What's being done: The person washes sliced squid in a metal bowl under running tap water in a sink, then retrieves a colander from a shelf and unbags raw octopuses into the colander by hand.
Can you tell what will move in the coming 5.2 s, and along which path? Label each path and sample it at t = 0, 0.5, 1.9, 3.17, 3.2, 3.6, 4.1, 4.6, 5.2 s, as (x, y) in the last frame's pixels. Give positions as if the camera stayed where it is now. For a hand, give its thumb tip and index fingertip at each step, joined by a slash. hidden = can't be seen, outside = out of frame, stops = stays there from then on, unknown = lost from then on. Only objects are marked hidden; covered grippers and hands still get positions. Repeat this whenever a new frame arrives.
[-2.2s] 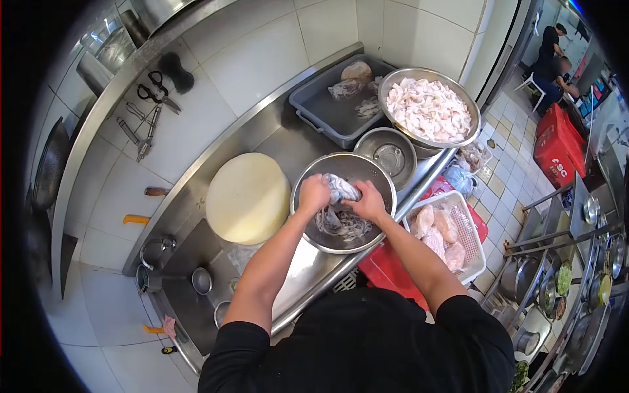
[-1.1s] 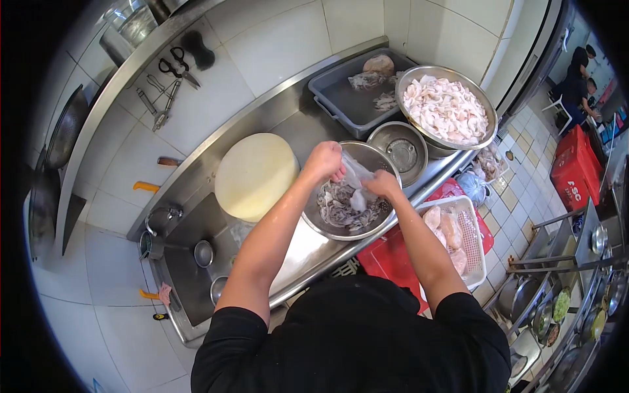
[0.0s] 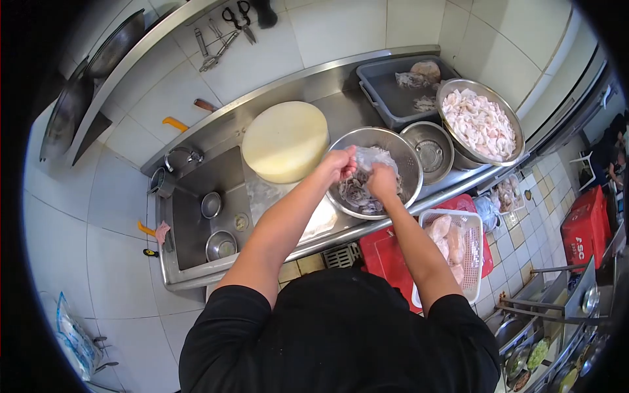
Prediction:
clear plastic octopus bag: (371, 159) (356, 166) (367, 183) (244, 191) (236, 196) (180, 301) (197, 318) hidden hidden
left hand: (352, 148)/(355, 160) (333, 157)/(337, 160) (356, 170)/(355, 171) (220, 186)/(224, 179) (208, 194)/(211, 186) (170, 303)/(171, 301) (187, 324)/(188, 322) (207, 259)/(206, 254) (300, 175)/(294, 152)
right hand: (366, 177)/(373, 163) (370, 157)/(371, 156) (377, 162)/(379, 161) (371, 170)/(369, 163) (365, 169)/(364, 163) (163, 290)/(155, 281) (118, 338)/(118, 329) (314, 172)/(319, 155) (419, 108)/(427, 100)

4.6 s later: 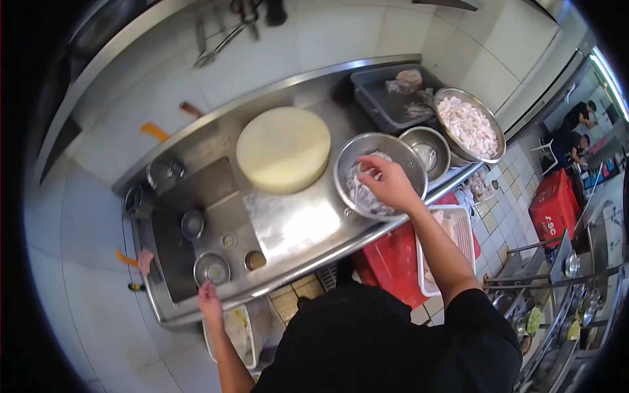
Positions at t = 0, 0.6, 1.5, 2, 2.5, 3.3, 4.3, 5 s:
clear plastic octopus bag: (417, 110) (417, 110) (389, 94) (365, 136) (372, 187) (372, 188) (355, 172) (376, 168)
left hand: (212, 287)/(209, 282) (310, 183)/(300, 160) (306, 184)/(299, 159) (364, 153)/(356, 136) (366, 192)/(373, 184) (372, 184)/(371, 182) (336, 158)/(339, 158) (381, 179)/(369, 158)
right hand: (361, 178)/(361, 161) (408, 114)/(414, 106) (396, 91)/(397, 82) (382, 135)/(378, 125) (375, 193)/(380, 173) (381, 193)/(381, 166) (375, 170)/(381, 147) (400, 167)/(402, 158)

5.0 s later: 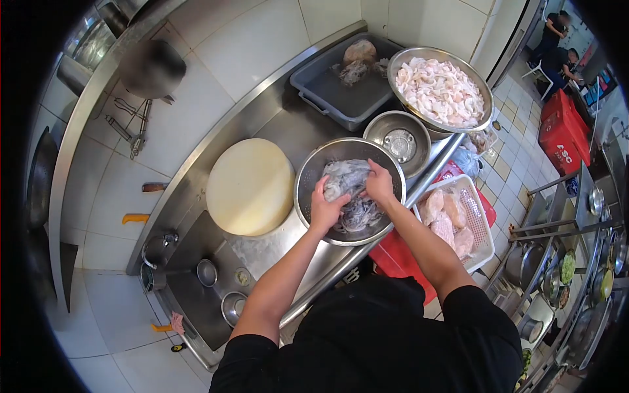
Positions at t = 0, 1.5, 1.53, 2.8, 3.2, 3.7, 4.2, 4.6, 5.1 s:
clear plastic octopus bag: (345, 179) (339, 176) (339, 179) (260, 366) hidden hidden hidden hidden hidden
clear plastic octopus bag: (353, 72) (353, 72) (353, 72) (353, 72) (353, 72) (351, 72) (328, 77) (314, 135) (329, 191)
left hand: (348, 198)/(329, 177) (319, 180)/(315, 182) (318, 181)/(314, 182) (250, 380)/(232, 385) (258, 268)/(246, 254) (287, 211)/(270, 189) (287, 211)/(270, 188) (286, 178)/(272, 162) (323, 189)/(326, 189)
right hand: (368, 174)/(369, 160) (355, 186)/(347, 164) (354, 185)/(347, 166) (305, 223)/(300, 208) (345, 119)/(349, 104) (350, 79)/(348, 65) (338, 55)/(337, 57) (325, 109)/(320, 107) (328, 174)/(324, 175)

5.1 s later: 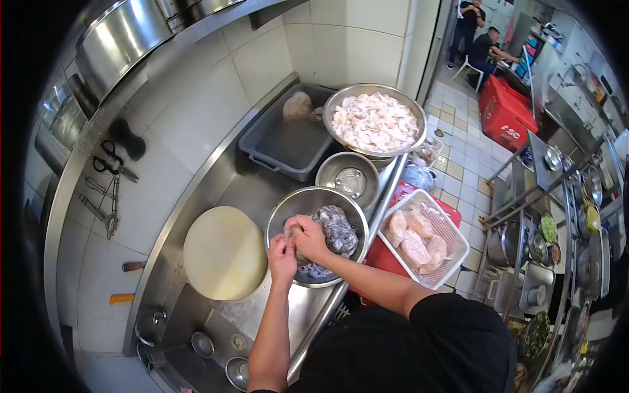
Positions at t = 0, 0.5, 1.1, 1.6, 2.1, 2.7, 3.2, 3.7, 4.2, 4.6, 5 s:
clear plastic octopus bag: (297, 241) (300, 257) (302, 260) (307, 256) (304, 258) (313, 250) (303, 237) (301, 211) (282, 241) (216, 344) outside
left hand: (291, 240)/(293, 240) (288, 243)/(291, 243) (298, 266)/(287, 269) (307, 258)/(300, 247) (297, 265)/(295, 271) (306, 269)/(293, 255) (277, 227)/(282, 233) (281, 210)/(277, 208) (283, 258)/(269, 248) (221, 346)/(209, 342) outside
right hand: (292, 226)/(288, 227) (293, 229)/(292, 237) (314, 272)/(305, 243) (307, 268)/(300, 240) (316, 272)/(308, 239) (319, 211)/(319, 219) (318, 238)/(319, 222) (312, 187)/(312, 183) (298, 239)/(293, 231) (222, 334)/(208, 319) (264, 268)/(256, 253)

